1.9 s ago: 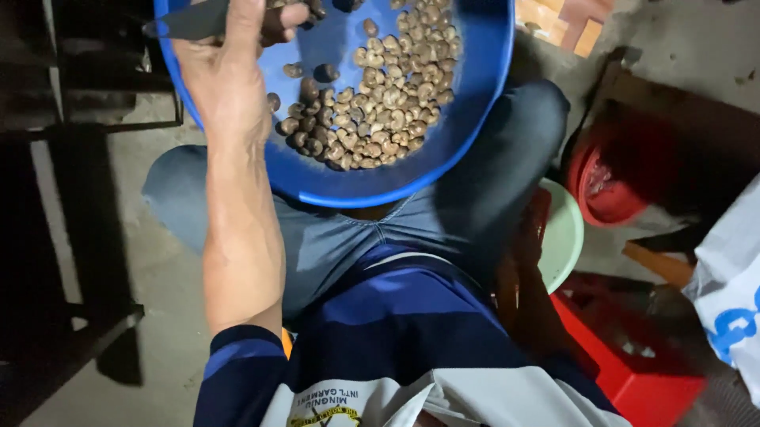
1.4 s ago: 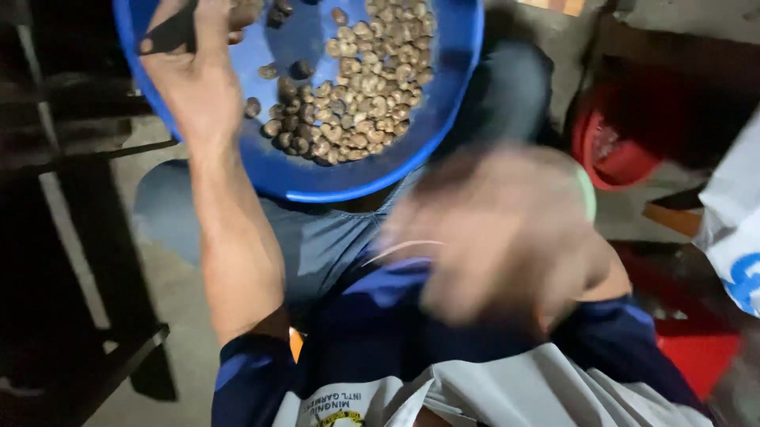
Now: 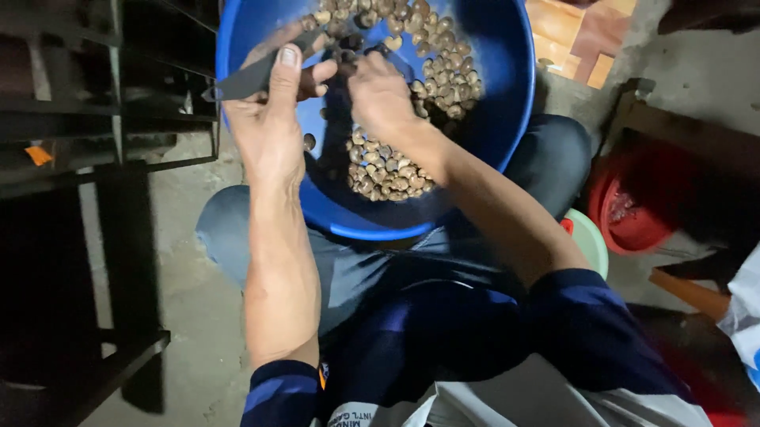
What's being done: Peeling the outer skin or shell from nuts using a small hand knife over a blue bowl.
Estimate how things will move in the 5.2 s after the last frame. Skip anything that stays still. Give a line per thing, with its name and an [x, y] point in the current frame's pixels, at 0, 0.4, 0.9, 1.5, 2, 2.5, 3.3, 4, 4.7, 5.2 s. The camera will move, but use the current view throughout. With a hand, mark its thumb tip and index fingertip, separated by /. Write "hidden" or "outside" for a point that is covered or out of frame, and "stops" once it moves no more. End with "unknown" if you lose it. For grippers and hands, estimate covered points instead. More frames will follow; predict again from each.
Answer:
small dark knife: [264, 71] [381, 91] [390, 96] [390, 101] [392, 100] [387, 93] [393, 94] [384, 94] [383, 93] [376, 91]
left hand: [293, 51]/[298, 30] [406, 91]/[415, 69] [415, 96]/[424, 77] [416, 99]/[424, 82] [416, 100]/[426, 85] [415, 97]/[424, 79] [419, 94]/[430, 76] [412, 90]/[420, 69] stops
right hand: [350, 82]/[339, 77] [431, 85]/[424, 58] [431, 86]/[430, 50] [427, 102]/[429, 63] [431, 102]/[434, 64] [426, 101]/[430, 62] [432, 88]/[422, 55] [428, 88]/[429, 54] [432, 82]/[435, 61] [431, 83]/[437, 66]

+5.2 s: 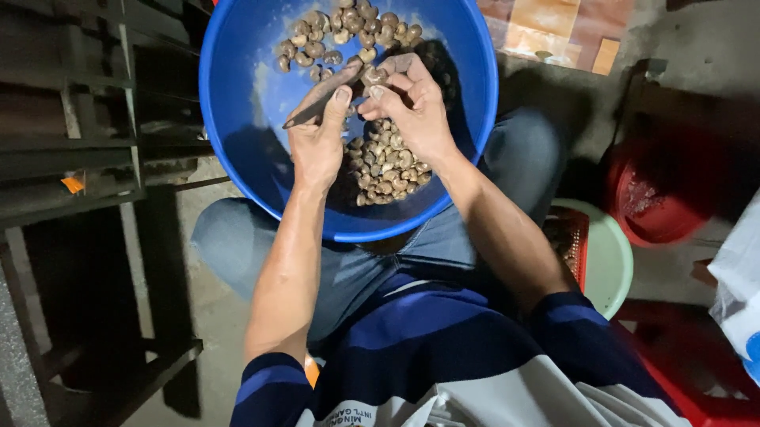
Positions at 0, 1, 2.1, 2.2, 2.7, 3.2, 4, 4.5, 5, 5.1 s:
small dark knife: [322, 102] [277, 105] [234, 106] [232, 105] [294, 99] [328, 105] [335, 110] [339, 110] [325, 108] [326, 108]
cashew nut: [374, 76] [651, 130] hidden hidden hidden hidden hidden hidden hidden hidden
left hand: [350, 95]/[356, 76] [302, 79]/[313, 69] [245, 96]/[255, 68] [247, 92]/[252, 68] [316, 98]/[321, 83] [355, 101]/[359, 81] [360, 103]/[366, 83] [365, 106]/[372, 86] [349, 102]/[356, 83] [352, 102]/[359, 85]
right hand: [377, 90]/[380, 73] [636, 125]/[643, 121] unknown

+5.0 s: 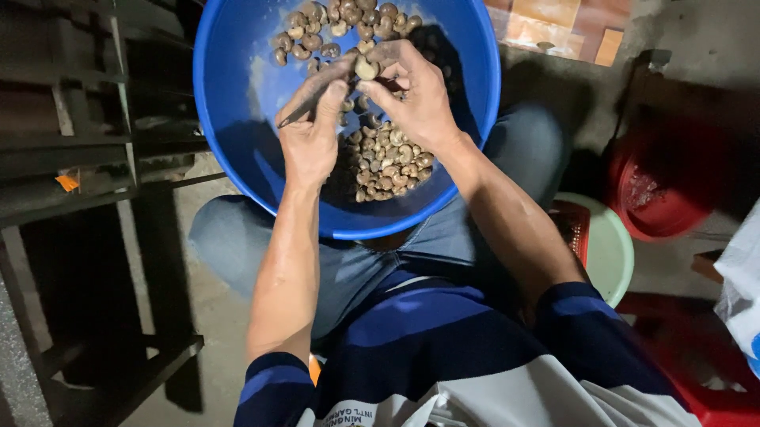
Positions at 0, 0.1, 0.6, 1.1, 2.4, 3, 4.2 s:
small dark knife: [316, 98] [317, 98] [321, 93] [319, 99] [264, 89] [234, 95] [236, 93]
left hand: [341, 91]/[348, 73] [343, 92]/[351, 74] [346, 91]/[350, 68] [345, 87]/[352, 70] [284, 81]/[287, 58] [252, 79]/[257, 57] [257, 80]/[256, 53]
right hand: [362, 86]/[370, 59] [363, 86]/[370, 59] [361, 84]/[362, 58] [359, 89]/[356, 54] [556, 225]/[557, 228] [523, 38]/[541, 10] [365, 90]/[348, 75]

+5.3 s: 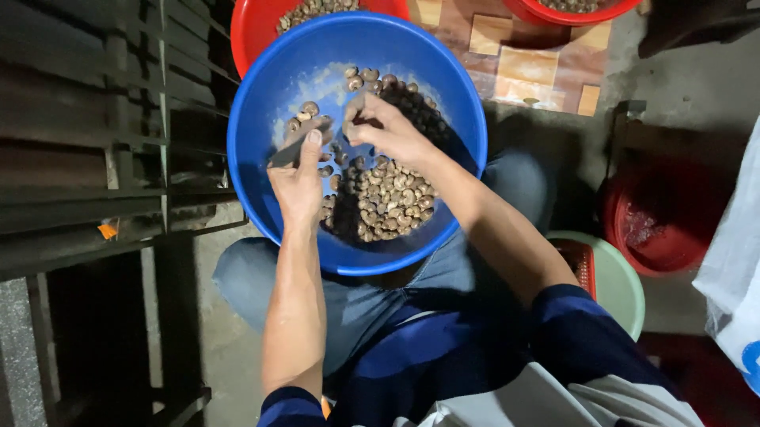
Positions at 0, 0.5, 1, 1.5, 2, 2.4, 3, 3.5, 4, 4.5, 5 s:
small dark knife: [297, 146] [328, 152] [331, 152] [328, 153] [327, 152] [325, 153] stops
cashew nut: [349, 126] [366, 129] [366, 129] [367, 130] [367, 131] [366, 133] [364, 135] [365, 129] stops
left hand: [315, 132]/[320, 123] [348, 140]/[355, 126] [351, 142]/[359, 132] [346, 141]/[355, 130] [345, 142]/[354, 129] [345, 141]/[353, 131] [342, 140]/[348, 130] stops
right hand: [350, 132]/[345, 116] [365, 139]/[362, 109] [365, 138]/[359, 110] [367, 140]/[358, 115] [363, 143]/[354, 114] [364, 144]/[354, 121] [365, 147]/[354, 119] [362, 141]/[358, 116] stops

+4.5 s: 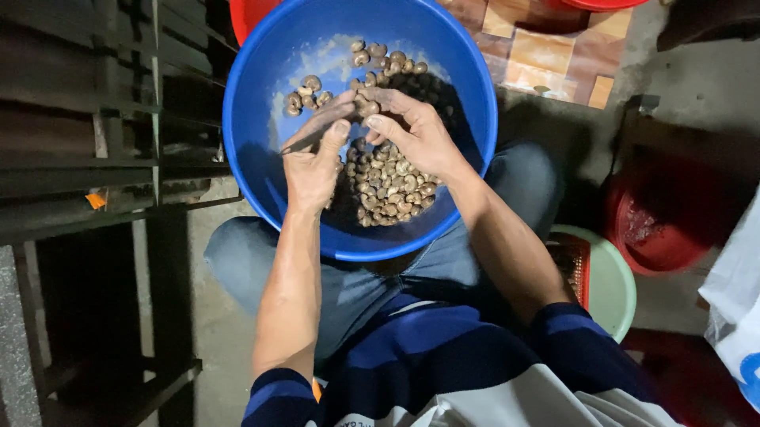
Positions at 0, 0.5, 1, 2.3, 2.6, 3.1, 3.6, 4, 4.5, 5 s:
small dark knife: [318, 133] [320, 133] [320, 132] [321, 134] [323, 135] [319, 132] [267, 126] [264, 125] [242, 130] [250, 120]
left hand: [340, 121]/[348, 105] [344, 118]/[351, 104] [343, 118]/[348, 103] [346, 124]/[350, 107] [351, 126]/[357, 107] [342, 121]/[346, 105] [285, 111]/[295, 94] [289, 122]/[275, 95] [265, 119]/[255, 91] [273, 102]/[277, 88]
right hand: [371, 118]/[361, 92] [367, 121]/[361, 93] [363, 121]/[363, 103] [366, 115]/[363, 105] [375, 107]/[362, 97] [369, 110]/[367, 103] [574, 71]/[574, 70] [570, 251]/[572, 245] [613, 155]/[612, 161] [370, 107]/[366, 108]

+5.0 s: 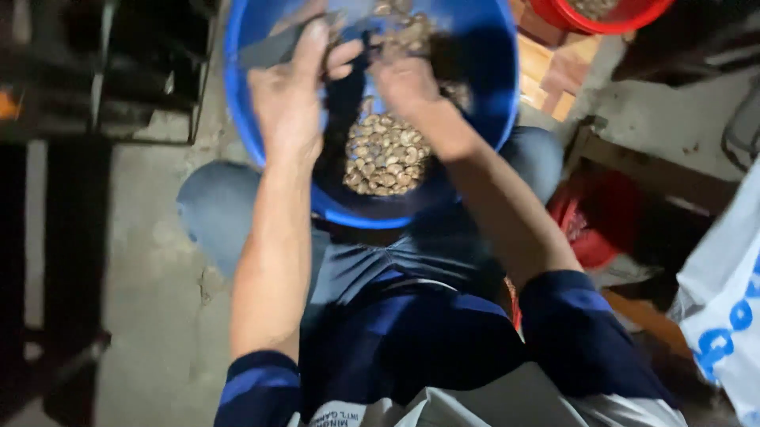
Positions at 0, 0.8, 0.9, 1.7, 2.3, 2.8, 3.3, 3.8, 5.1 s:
small dark knife: [285, 45] [378, 70] [375, 71] [365, 72] [365, 74] [359, 76] [356, 77] [357, 77] [366, 77]
cashew nut: hidden [406, 50] [407, 48] [410, 55] [426, 51] [428, 47] [423, 47] [424, 48] [417, 57]
left hand: [323, 30]/[323, 16] [411, 55]/[400, 45] [409, 57]/[398, 46] [388, 62]/[392, 44] [388, 67]/[397, 52] [385, 68]/[392, 50] [383, 69]/[388, 55] [384, 65]/[388, 48] [393, 65]/[400, 48]
right hand: [380, 71]/[374, 71] [413, 63]/[405, 32] [414, 62]/[406, 33] [410, 72]/[410, 39] [413, 65]/[425, 35] [420, 58]/[429, 28] [416, 63]/[425, 27] [418, 62]/[429, 27] [402, 76]/[416, 30]

